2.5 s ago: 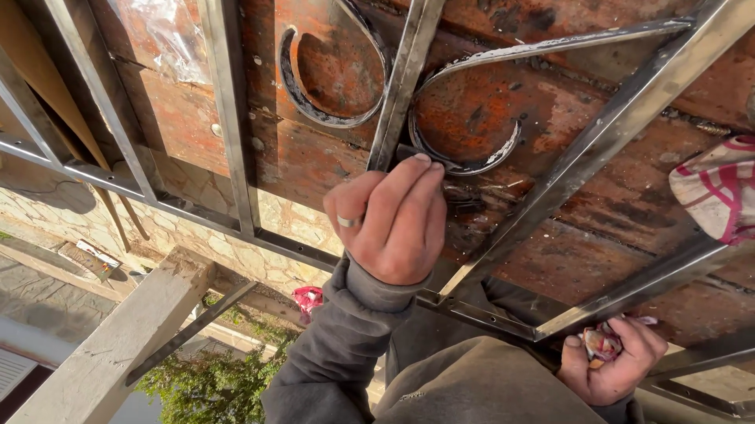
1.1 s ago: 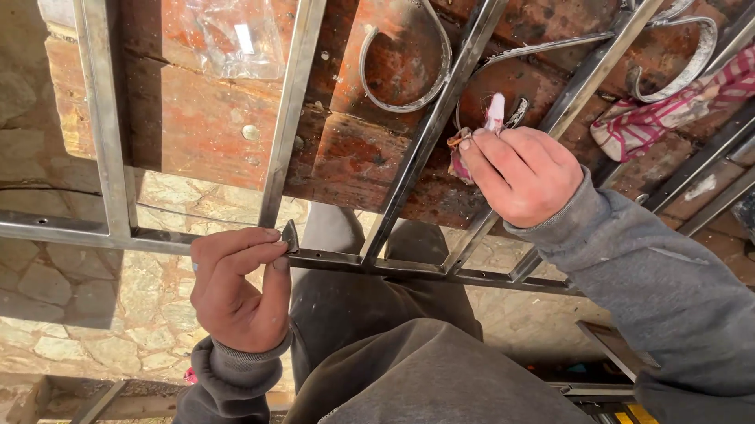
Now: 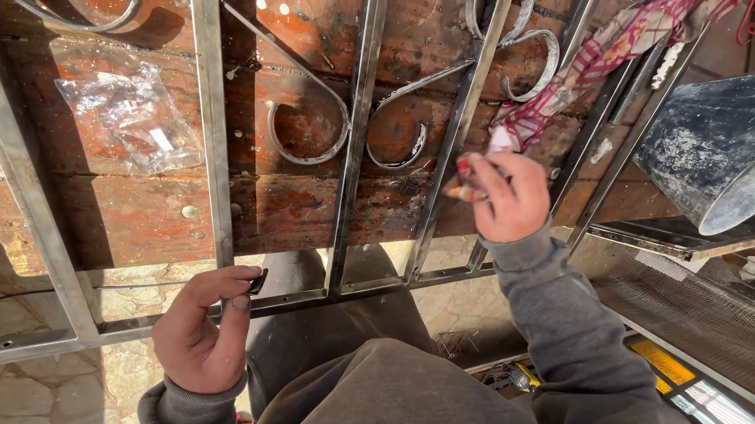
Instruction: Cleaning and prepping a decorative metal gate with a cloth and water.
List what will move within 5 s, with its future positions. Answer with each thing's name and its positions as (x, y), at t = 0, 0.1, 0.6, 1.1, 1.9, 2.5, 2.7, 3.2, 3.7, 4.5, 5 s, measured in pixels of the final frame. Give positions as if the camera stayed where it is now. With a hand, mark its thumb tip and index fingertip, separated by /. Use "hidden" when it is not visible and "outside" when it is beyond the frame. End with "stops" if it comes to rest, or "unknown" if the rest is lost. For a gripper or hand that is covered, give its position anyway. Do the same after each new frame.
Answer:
small dark sandpaper piece: (257, 281) (271, 277) (309, 272) (429, 182) hidden hidden hidden (508, 37) hidden hidden hidden
small crumpled red and white rag: (474, 172) (446, 176) (473, 91) (551, 202) (556, 176) (552, 179) (553, 174) (550, 173) (554, 176) stops
left hand: (237, 297)/(240, 286) (251, 292)/(252, 283) (293, 283)/(294, 275) (416, 184)/(410, 162) (497, 89)/(506, 76) (497, 86)/(506, 79) (497, 91)/(506, 87) (508, 70)/(515, 62) (507, 97)/(515, 87) (524, 60)/(532, 44) (513, 112)/(518, 98)
right hand: (477, 180)/(471, 159) (464, 180)/(451, 162) (474, 95)/(487, 84) (546, 201)/(553, 187) (557, 179)/(559, 171) (553, 180)/(553, 170) (552, 179)/(553, 165) (552, 177)/(549, 164) (551, 179)/(551, 165) (564, 173)/(562, 161) (560, 176)/(560, 163)

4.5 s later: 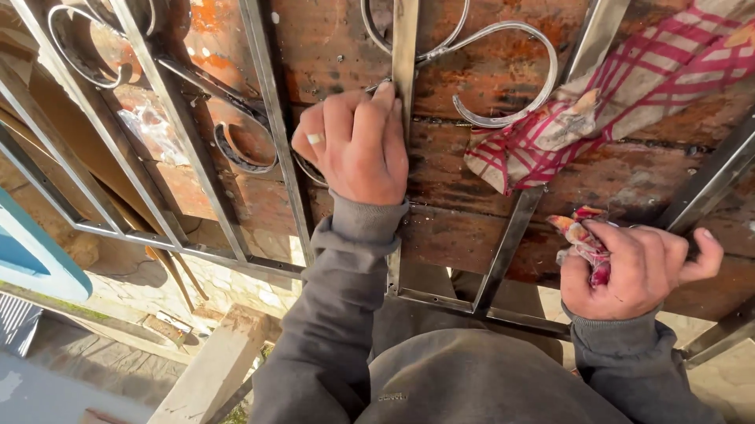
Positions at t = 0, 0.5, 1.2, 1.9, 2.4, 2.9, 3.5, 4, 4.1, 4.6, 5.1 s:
small dark sandpaper piece: hidden hidden (363, 203) (290, 230) (239, 249) (240, 294) (251, 289) hidden hidden hidden hidden
small crumpled red and white rag: (584, 244) (577, 246) (570, 243) (575, 247) (325, 137) (353, 224) (365, 301) (449, 265) (446, 261) (447, 256) (445, 253)
left hand: (391, 119)/(386, 104) (388, 181)/(383, 169) (375, 200)/(371, 195) (369, 145)/(363, 139) (240, 249)/(232, 245) (240, 288)/(230, 285) (249, 289)/(242, 284) (385, 231)/(377, 225) (383, 237)/(374, 233) (387, 224)/(381, 222) (380, 201)/(376, 200)
right hand: (582, 246)/(592, 225) (575, 248)/(588, 228) (569, 252)/(578, 233) (579, 257)/(581, 240) (374, 161)/(337, 130) (330, 263)/(353, 215) (364, 318)/(359, 298) (456, 278)/(448, 269) (454, 272)/(446, 263) (455, 265)/(448, 260) (452, 262)/(448, 258)

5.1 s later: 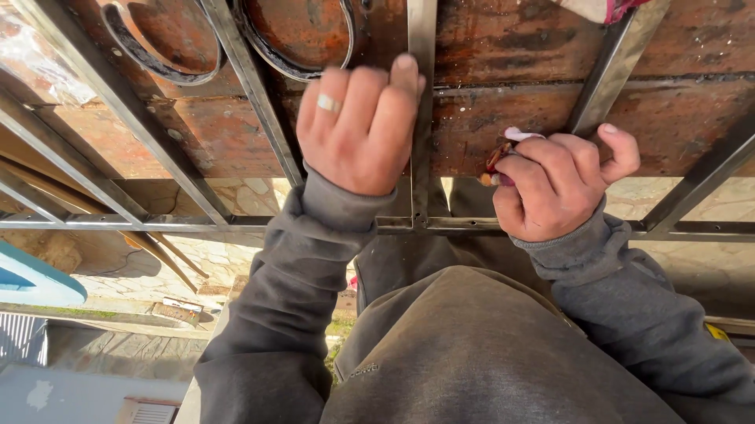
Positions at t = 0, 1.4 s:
left hand: (411, 81)/(407, 77) (415, 70)/(416, 64)
right hand: (513, 172)/(505, 167) (494, 170)/(498, 165)

